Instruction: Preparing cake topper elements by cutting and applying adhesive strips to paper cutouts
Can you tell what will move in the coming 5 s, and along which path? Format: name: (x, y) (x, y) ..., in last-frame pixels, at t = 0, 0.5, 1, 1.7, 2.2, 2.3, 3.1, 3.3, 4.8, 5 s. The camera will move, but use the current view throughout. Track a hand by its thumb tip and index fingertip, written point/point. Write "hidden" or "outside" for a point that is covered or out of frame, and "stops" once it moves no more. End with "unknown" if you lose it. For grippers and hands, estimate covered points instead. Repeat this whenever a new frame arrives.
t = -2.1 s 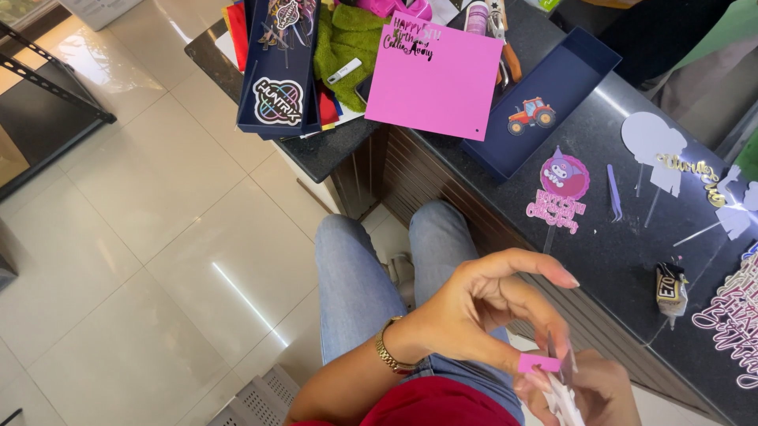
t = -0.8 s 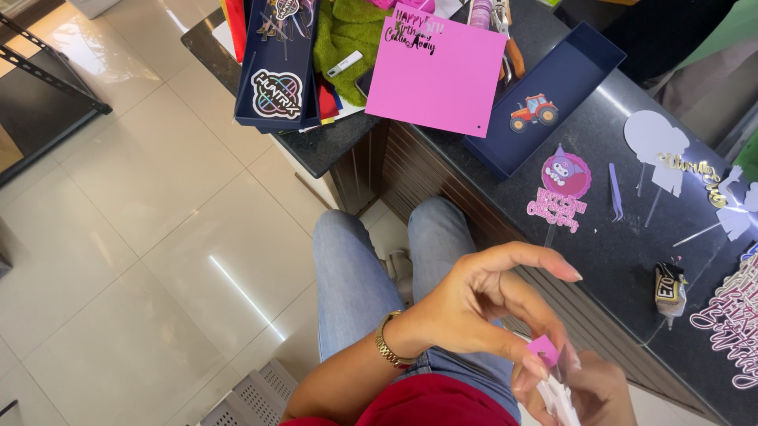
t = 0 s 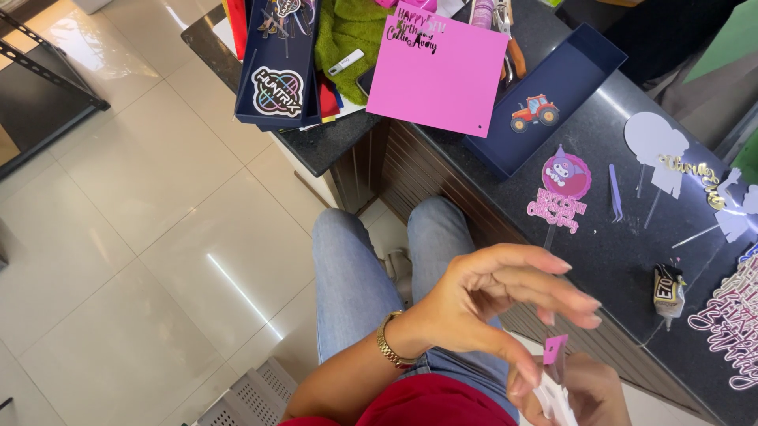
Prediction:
small pink paper strip: (554, 349) (555, 350) (560, 358) (559, 364) (558, 362) (561, 360) (570, 354) (565, 349) (554, 343) (551, 338)
left hand: (525, 385)/(560, 266) (528, 379)/(566, 273) (528, 375)/(561, 339) (534, 366)/(570, 346) (533, 365)/(565, 343) (535, 368)/(563, 341) (542, 371)/(561, 337) (545, 374)/(553, 341) (554, 357)/(587, 336) (556, 352)/(584, 323)
right hand: (535, 413)/(518, 405) outside/(510, 408) outside/(508, 410) (530, 384)/(517, 408) (532, 370)/(519, 398) (500, 388)/(506, 398) (525, 393)/(526, 390) (518, 393)/(515, 383) (570, 425)/(532, 396) (578, 425)/(535, 384)

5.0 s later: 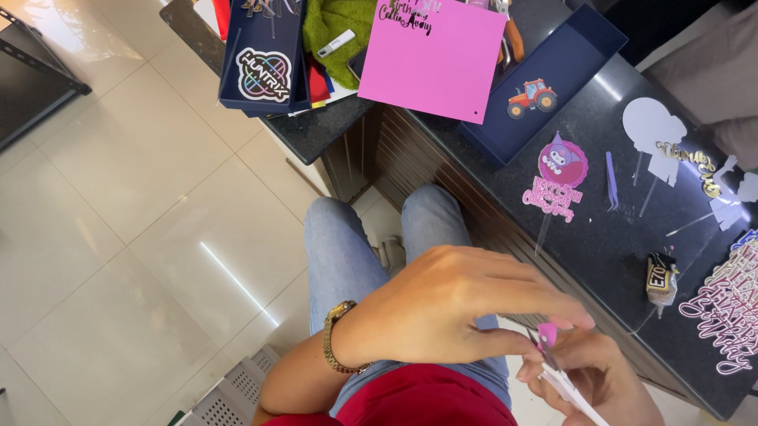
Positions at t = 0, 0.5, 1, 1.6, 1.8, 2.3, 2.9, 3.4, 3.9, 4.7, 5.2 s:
white-handled scissors: (553, 373) (554, 370) (551, 367) (553, 368) (553, 368) (554, 369) (587, 354) (584, 332) (591, 303) (602, 275) (639, 258)
small pink paper strip: (547, 334) (548, 329) (545, 325) (548, 325) (551, 325) (556, 329) (611, 310) (620, 297) (636, 268) (650, 247) (655, 239)
left hand: (551, 348)/(582, 320) (551, 343)/(584, 316) (551, 344)/(583, 309) (551, 345)/(584, 306) (551, 346)/(584, 305) (549, 347)/(589, 312) (562, 332)/(564, 275) (591, 299)/(591, 296) (636, 262)/(637, 267) (619, 243)/(622, 249) (633, 244)/(630, 249)
right hand: (573, 423)/(530, 379) (565, 421)/(522, 381) (558, 421)/(515, 367) (564, 422)/(518, 378) (561, 420)/(557, 406) (568, 419)/(527, 378) (571, 407)/(545, 358) (548, 364)/(560, 361) (555, 323)/(578, 296) (582, 287)/(579, 284) (623, 260)/(608, 257)

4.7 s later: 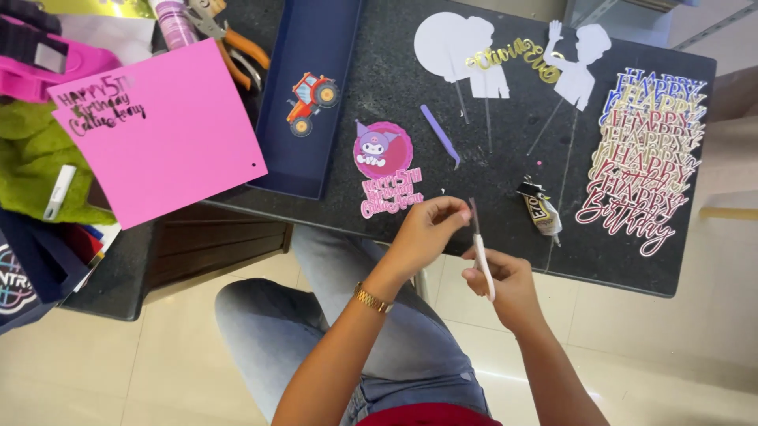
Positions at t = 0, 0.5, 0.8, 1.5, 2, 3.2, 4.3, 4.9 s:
white-handled scissors: (478, 244) (499, 210) (493, 233) (490, 300) (484, 378) outside outside outside
small pink paper strip: (490, 209) (511, 173) (471, 193) stops
tiny pink paper snippet: hidden hidden (437, 232) (432, 296) (428, 358) outside outside outside
left hand: (467, 214)/(471, 219) (466, 224)/(467, 230) (438, 231)/(436, 238) (438, 304)/(444, 303) (426, 352)/(432, 354) outside outside outside
right hand: (462, 270)/(464, 263) (482, 225)/(475, 221) (506, 240)/(467, 249) (438, 309)/(458, 290) (434, 365)/(458, 365) outside outside outside

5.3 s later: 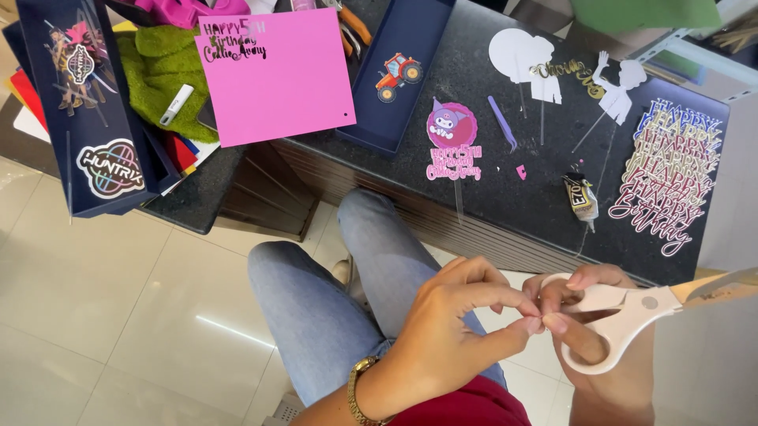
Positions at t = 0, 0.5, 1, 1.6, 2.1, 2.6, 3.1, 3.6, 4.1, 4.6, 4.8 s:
white-handled scissors: (647, 304) (652, 309) (651, 309) (653, 306) (542, 327) (550, 331) (552, 329) (553, 330) (562, 334) stops
tiny pink paper snippet: (541, 319) (541, 314) (542, 312) (542, 309) (539, 295) (547, 301) (545, 299) (543, 300) (536, 304) (530, 305) (561, 301)
left hand: (536, 322)/(539, 313) (535, 316)/(535, 314) (536, 316)/(535, 311) (534, 308)/(535, 309) (528, 296)/(529, 291) (534, 304)/(533, 301) (534, 305)/(531, 299) (532, 305)/(531, 298) (527, 308)/(527, 308) (523, 307)/(520, 315) (512, 305)/(518, 305)
right hand: (552, 321)/(574, 288) (550, 317)/(581, 289) (549, 315)/(576, 287) (550, 315)/(582, 287) (503, 355)/(514, 319) (504, 349)/(518, 311) (508, 350)/(525, 319) (509, 354)/(526, 330) (523, 362)/(540, 336) (525, 362)/(541, 337) (525, 357)/(536, 320)

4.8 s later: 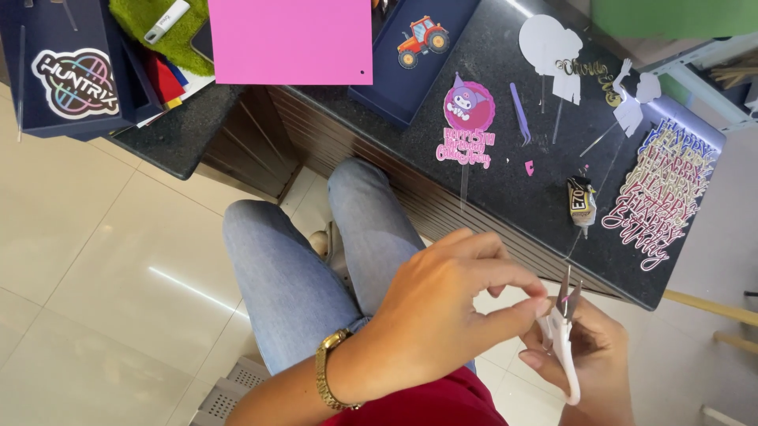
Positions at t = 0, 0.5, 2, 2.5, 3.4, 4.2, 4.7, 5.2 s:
white-handled scissors: (561, 329) (557, 328) (593, 322) (632, 352) (646, 303) (691, 262) (663, 323) (659, 346)
tiny pink paper snippet: (565, 301) (556, 299) hidden (546, 313) hidden hidden (590, 265) (584, 282)
purple tweezers: (520, 112) (520, 112) (520, 112) (520, 112) (521, 122) (567, 216) (557, 269) (555, 288)
left hand: (540, 301)/(541, 301) (549, 302)/(548, 299) (537, 306)/(536, 310) (539, 313)/(544, 315) (515, 114)/(534, 112) (573, 220)/(579, 210) (550, 288)/(554, 273) (544, 306)/(549, 286)
right hand: (520, 352)/(535, 316) (514, 350)/(535, 326) (535, 347)/(550, 307) (548, 323)/(603, 306) (582, 286)/(630, 275) (623, 232)/(680, 230) (591, 275)/(656, 266) (587, 290)/(654, 288)

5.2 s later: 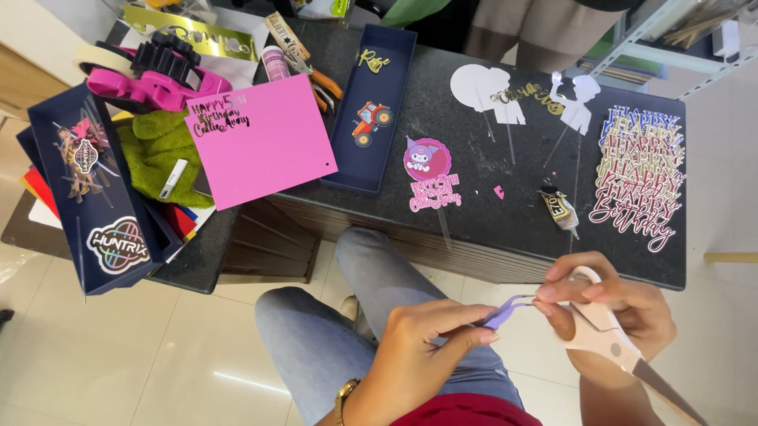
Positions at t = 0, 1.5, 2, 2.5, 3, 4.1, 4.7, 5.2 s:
white-handled scissors: (612, 344) (611, 344) (629, 317) (532, 332) (537, 341) (524, 338) (520, 352) (524, 357)
tiny pink paper snippet: (534, 301) (533, 296) (525, 290) (537, 310) (543, 320) (511, 307) (524, 334) (528, 341)
purple tweezers: (499, 316) (496, 312) (492, 311) (504, 330) (500, 336) (480, 334) (479, 369) (485, 367)
left hand: (494, 335)/(496, 316) (490, 324)/(497, 325) (490, 327)/(491, 330) (511, 349)/(502, 349) (507, 352)/(504, 356) (498, 345)/(490, 352) (502, 371)/(493, 375) (507, 371)/(503, 373)
right hand: (543, 306)/(587, 293) (542, 305)/(585, 291) (556, 300)/(593, 281) (512, 377)/(487, 339) (511, 383)/(499, 337) (532, 392)/(486, 332) (507, 424)/(482, 352) (501, 418)/(508, 374)

